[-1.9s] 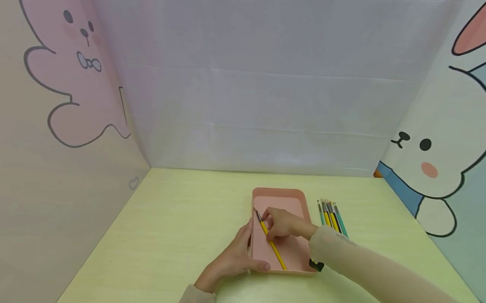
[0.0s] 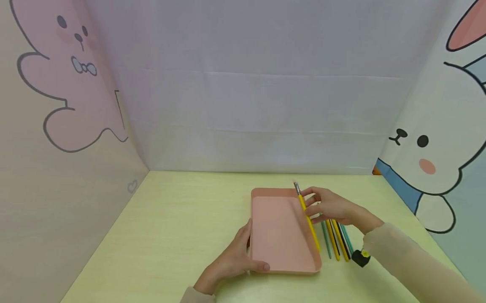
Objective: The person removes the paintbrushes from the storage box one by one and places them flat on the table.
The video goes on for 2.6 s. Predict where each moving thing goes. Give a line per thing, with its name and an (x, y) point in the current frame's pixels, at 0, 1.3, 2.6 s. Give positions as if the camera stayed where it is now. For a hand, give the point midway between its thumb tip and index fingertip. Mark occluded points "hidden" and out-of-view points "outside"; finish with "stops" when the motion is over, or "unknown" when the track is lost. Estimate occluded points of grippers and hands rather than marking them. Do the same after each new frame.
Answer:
yellow paintbrush: (308, 218) (355, 225) (352, 233)
right hand: (300, 203) (350, 212) (345, 219)

